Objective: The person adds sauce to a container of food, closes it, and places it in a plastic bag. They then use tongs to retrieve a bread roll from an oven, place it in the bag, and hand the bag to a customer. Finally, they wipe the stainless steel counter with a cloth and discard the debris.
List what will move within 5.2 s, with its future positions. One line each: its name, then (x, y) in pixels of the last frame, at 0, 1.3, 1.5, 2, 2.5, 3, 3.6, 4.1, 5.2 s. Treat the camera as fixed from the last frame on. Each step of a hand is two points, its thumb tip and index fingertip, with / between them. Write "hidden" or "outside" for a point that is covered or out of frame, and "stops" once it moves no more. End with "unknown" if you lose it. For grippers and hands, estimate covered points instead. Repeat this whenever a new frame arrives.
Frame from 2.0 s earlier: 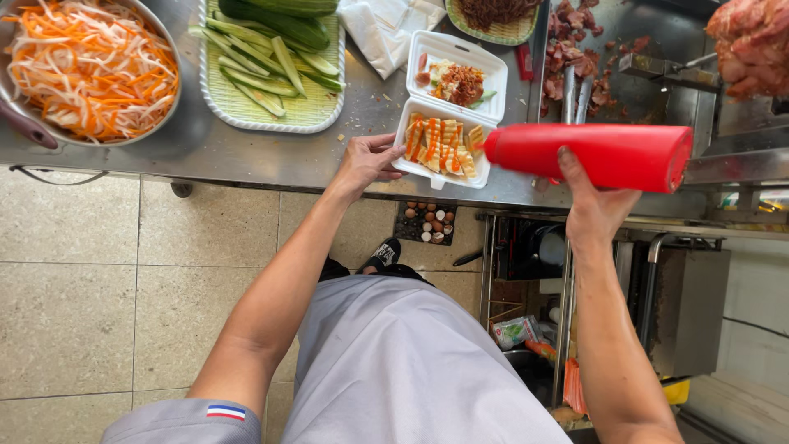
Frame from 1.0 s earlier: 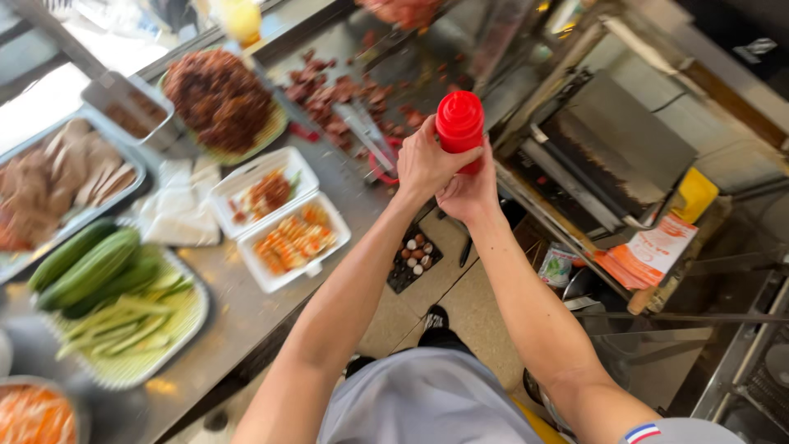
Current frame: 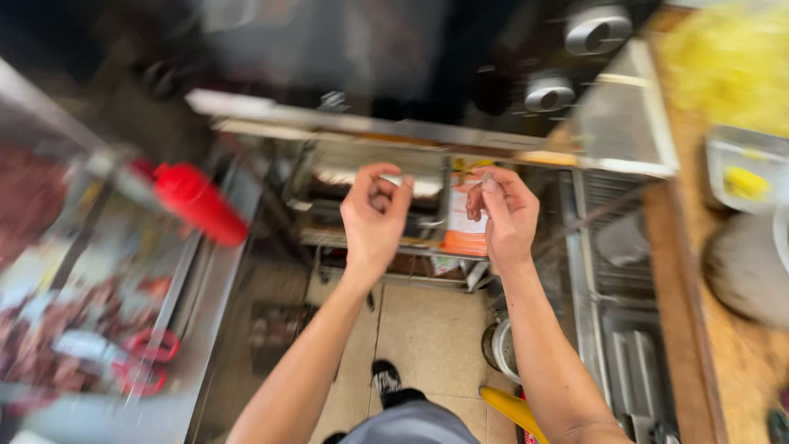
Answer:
red squeeze bottle: hidden outside outside outside outside outside outside outside (275, 325)
left hand: (410, 183)/(397, 173) outside/(137, 438) outside outside outside outside outside outside (280, 363)/(239, 322)
right hand: (487, 183)/(478, 174) (230, 432)/(241, 405) outside outside outside outside outside outside (280, 361)/(289, 317)

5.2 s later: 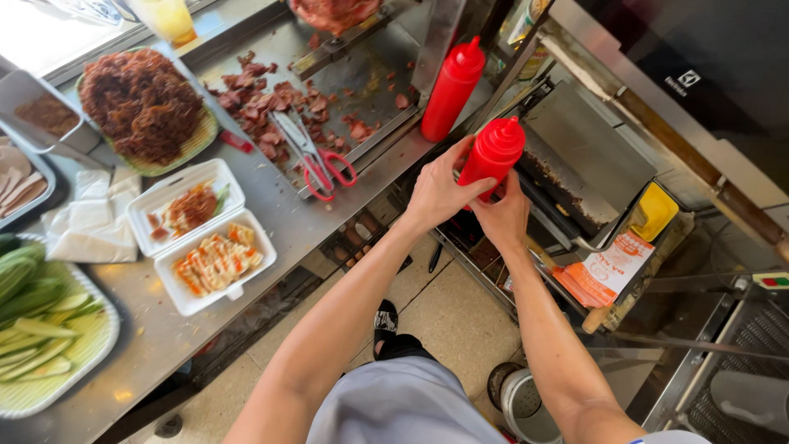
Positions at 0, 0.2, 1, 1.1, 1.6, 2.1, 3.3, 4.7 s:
red squeeze bottle: (492, 155) (551, 142) outside outside outside hidden hidden hidden
white foam takeaway box: (201, 236) (201, 236) (201, 236) (201, 236) (201, 236) (201, 236) (207, 222) (234, 186)
left hand: (492, 182)/(470, 134) (498, 163)/(489, 145) outside outside (780, 170)/(770, 172) (467, 176)/(465, 173) (162, 289)/(170, 277) (208, 217)/(223, 204)
right hand: (464, 190)/(492, 161) (513, 169)/(545, 144) outside outside outside outside (260, 167)/(259, 173) (239, 217)/(235, 187)

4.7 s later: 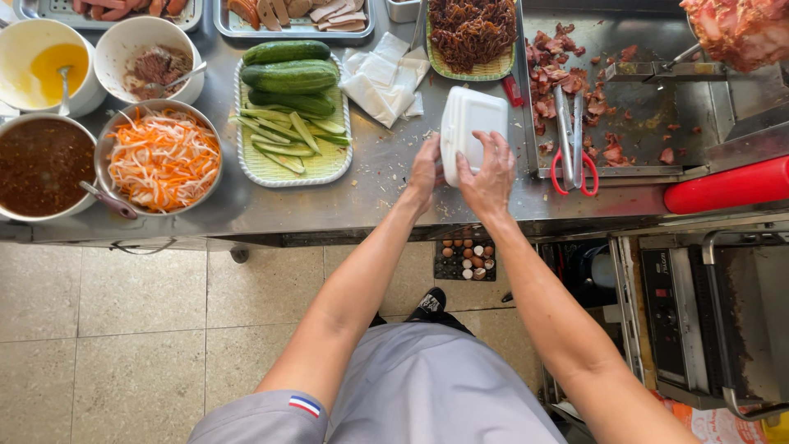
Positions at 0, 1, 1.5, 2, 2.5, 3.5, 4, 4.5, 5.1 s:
white foam takeaway box: (475, 133) (479, 135) (479, 135) (479, 135) (479, 135) (479, 135) (479, 135) (479, 135) (508, 170)
translucent plastic bag: hidden outside outside outside (477, 162) (428, 143) (431, 132) (421, 95) (421, 104)
pile of folded plastic bags: (385, 80) (385, 80) (385, 80) (371, 33) (382, 37) stops
left hand: (433, 139)/(445, 136) outside outside (450, 74)/outside (527, 129)/(560, 60) (431, 132)/(433, 135) (427, 82)/(395, 80) (363, 98)/(360, 92) (374, 71)/(372, 71)
right hand: (458, 159)/(476, 135) (388, 40)/(397, 28) outside outside (500, 164)/(493, 141) (476, 136)/(481, 133) (428, 155)/(490, 79) (495, 96)/(520, 62) (530, 178)/(517, 179)

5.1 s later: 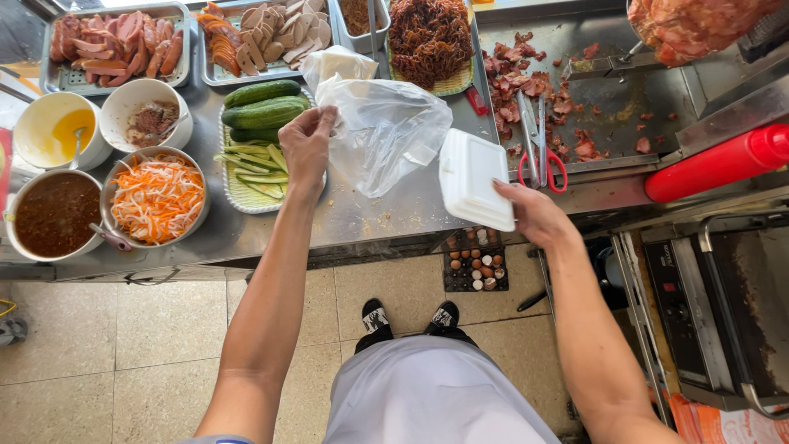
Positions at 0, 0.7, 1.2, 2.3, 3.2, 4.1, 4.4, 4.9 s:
white foam takeaway box: (476, 180) (399, 114) (472, 119) (425, 130) (417, 148) stops
translucent plastic bag: (382, 130) (406, 123) (463, 130) (418, 129) (424, 153) stops
left hand: (333, 107)/(334, 106) (383, 190)/(367, 149) (418, 183)/(398, 153) (380, 118)/(351, 86) (775, 265)/(765, 233) outside outside (585, 192)/(588, 186)
right hand: (499, 185)/(491, 187) (404, 137)/(396, 139) (469, 148)/(464, 139) (478, 118)/(479, 107) outside outside outside (643, 237)/(637, 237)

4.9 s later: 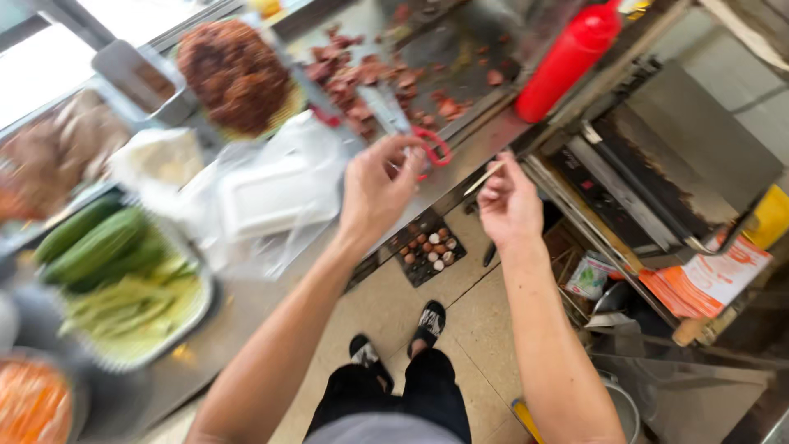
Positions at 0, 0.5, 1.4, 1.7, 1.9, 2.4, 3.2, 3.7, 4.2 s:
thin wooden skewer: (483, 179) (261, 180) (279, 206) (279, 206) (279, 206) hidden hidden hidden hidden
white and orange paper sleeve: hidden hidden hidden hidden hidden (730, 251) (591, 192) (418, 218) (485, 224)
metal tongs: (386, 113) (386, 113) (386, 113) (386, 113) (386, 113) (386, 113) (386, 113) (381, 121) (482, 129)
left hand: (419, 154)/(420, 145) (162, 182)/(158, 174) (654, 203)/(655, 198) (659, 203)/(657, 201) (669, 190)/(668, 189) (721, 207)/(720, 193) (570, 178)/(570, 171) (382, 210)/(380, 207) (474, 209)/(471, 203)
right hand: (507, 155)/(504, 158) (280, 167)/(277, 170) (683, 253)/(673, 252) (619, 206)/(613, 204) (642, 214)/(634, 215) (729, 282)/(735, 293) (596, 180)/(606, 170) (395, 137)/(397, 127) (507, 163)/(512, 152)

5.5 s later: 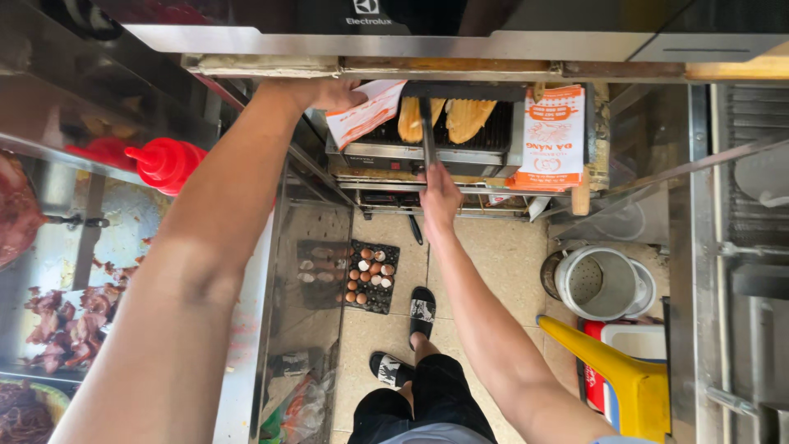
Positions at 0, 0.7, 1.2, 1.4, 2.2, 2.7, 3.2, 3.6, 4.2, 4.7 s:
white and orange paper sleeve: (365, 112) (359, 229) (84, 337) (56, 394) (169, 357) (147, 383) (138, 347) stops
white and orange paper sleeve: (551, 138) (551, 138) (551, 138) (551, 138) (551, 138) (551, 138) (551, 138) (535, 122) (515, 213) (418, 221)
metal tongs: (428, 142) (480, 297) (307, 330) (296, 355) (282, 359) (382, 267) (588, 127) (573, 119) (553, 169) (459, 166)
toasted bread roll: (419, 117) (409, 254) (169, 386) (153, 434) (214, 420) (194, 392) (174, 366) stops
sandwich press lid: (450, 89) (405, 116) (419, 111) stops
left hand: (362, 103)/(351, 85) (365, 215)/(357, 195) (47, 434)/(57, 441) outside (187, 410)/(186, 410) (221, 380)/(216, 378) (490, 234)/(498, 208) (498, 210)/(504, 190) (510, 207)/(503, 210) (407, 215)/(398, 205)
right hand: (431, 169)/(432, 162) (516, 343)/(507, 321) (333, 395)/(318, 373) (295, 437)/(285, 408) (268, 433)/(267, 407) (398, 344)/(402, 305) (575, 169)/(595, 176) (570, 157)/(585, 159) (535, 215)/(547, 208) (453, 228)/(468, 209)

